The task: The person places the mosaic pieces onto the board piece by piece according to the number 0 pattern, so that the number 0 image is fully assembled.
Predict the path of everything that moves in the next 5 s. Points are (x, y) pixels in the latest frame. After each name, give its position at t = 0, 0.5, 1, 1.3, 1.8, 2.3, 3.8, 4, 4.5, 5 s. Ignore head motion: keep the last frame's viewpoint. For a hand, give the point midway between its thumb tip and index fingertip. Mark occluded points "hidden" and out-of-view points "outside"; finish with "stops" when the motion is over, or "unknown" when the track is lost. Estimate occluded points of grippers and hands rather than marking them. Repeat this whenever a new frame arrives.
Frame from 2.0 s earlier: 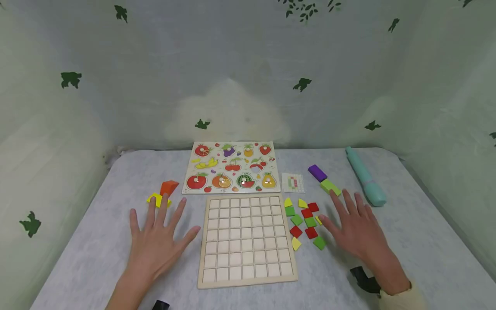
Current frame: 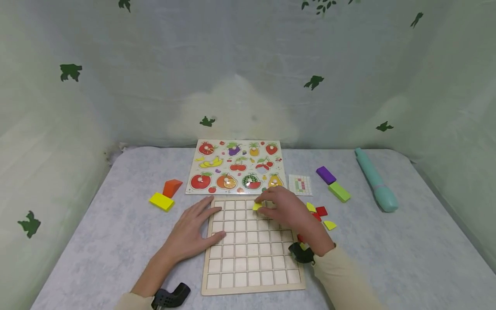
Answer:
yellow quarter-circle mosaic tile: (257, 207) (241, 215) stops
red square mosaic tile: (321, 211) (321, 211) (321, 211) (321, 211) (321, 211) (321, 210) (279, 207) (270, 209) (256, 212) (251, 214)
right hand: (250, 209) (233, 216) (242, 217) (270, 217) (300, 206) (310, 210) (271, 210) (261, 212) (248, 214) (244, 216)

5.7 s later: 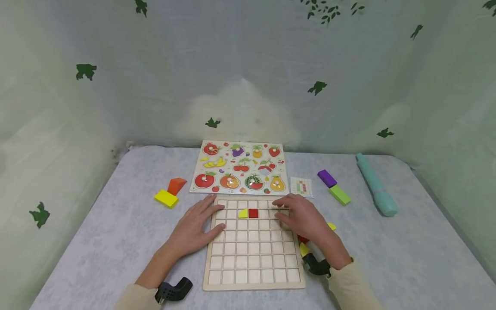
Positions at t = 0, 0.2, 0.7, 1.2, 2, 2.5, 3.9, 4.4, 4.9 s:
yellow quarter-circle mosaic tile: (311, 208) (311, 208) (311, 208) (310, 207) (301, 206) (280, 210) (264, 214) stops
right hand: (267, 211) (275, 208) (298, 206) (300, 208) (290, 207) (269, 212) (254, 214) (265, 217) (296, 217)

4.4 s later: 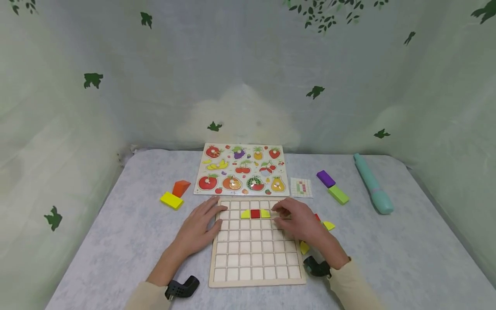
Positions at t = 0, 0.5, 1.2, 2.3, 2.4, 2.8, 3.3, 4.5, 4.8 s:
red square mosaic tile: (316, 217) (316, 217) (315, 219) (293, 218) (289, 218) (273, 222) (266, 224) stops
right hand: (267, 216) (297, 216) (305, 220) (283, 219) (279, 220) (263, 224) (259, 229) (281, 229) (299, 233)

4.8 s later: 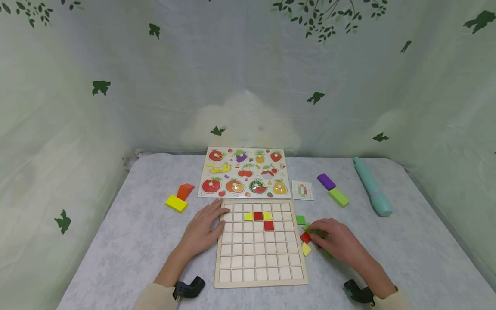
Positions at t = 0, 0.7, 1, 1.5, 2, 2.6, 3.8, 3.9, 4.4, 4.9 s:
red square mosaic tile: (305, 238) (306, 237) (305, 234) (287, 235) (273, 236) (269, 236) stops
right hand: (301, 234) (297, 239) (295, 236) (277, 236) (265, 239) (261, 239) (282, 238) (280, 239) (266, 246) (262, 245)

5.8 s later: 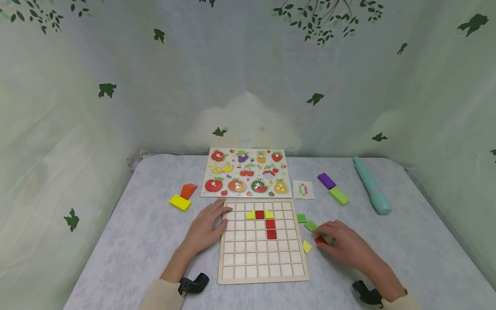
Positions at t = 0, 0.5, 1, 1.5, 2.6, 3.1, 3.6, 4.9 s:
red square mosaic tile: (320, 240) (320, 240) (293, 239) (275, 246) stops
yellow quarter-circle mosaic tile: (307, 247) (307, 247) (307, 247) (307, 247) (307, 247) (311, 245) (313, 244) (275, 255)
right hand: (307, 241) (310, 244) (282, 242) (265, 248) (293, 241) (301, 248) (301, 246) (263, 259)

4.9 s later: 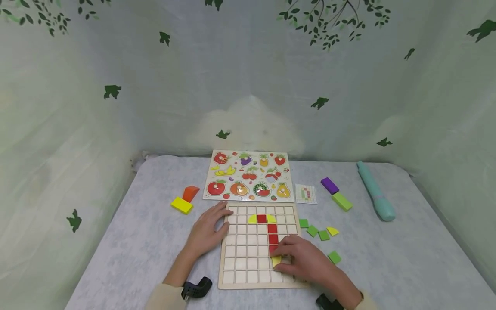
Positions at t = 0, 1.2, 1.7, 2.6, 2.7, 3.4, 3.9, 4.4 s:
green square mosaic tile: (312, 231) (312, 231) (313, 230) (286, 240) (275, 248) (264, 262) stops
right hand: (265, 264) (297, 235) (303, 231) (275, 242) (265, 249) (254, 265) (284, 242) (320, 232)

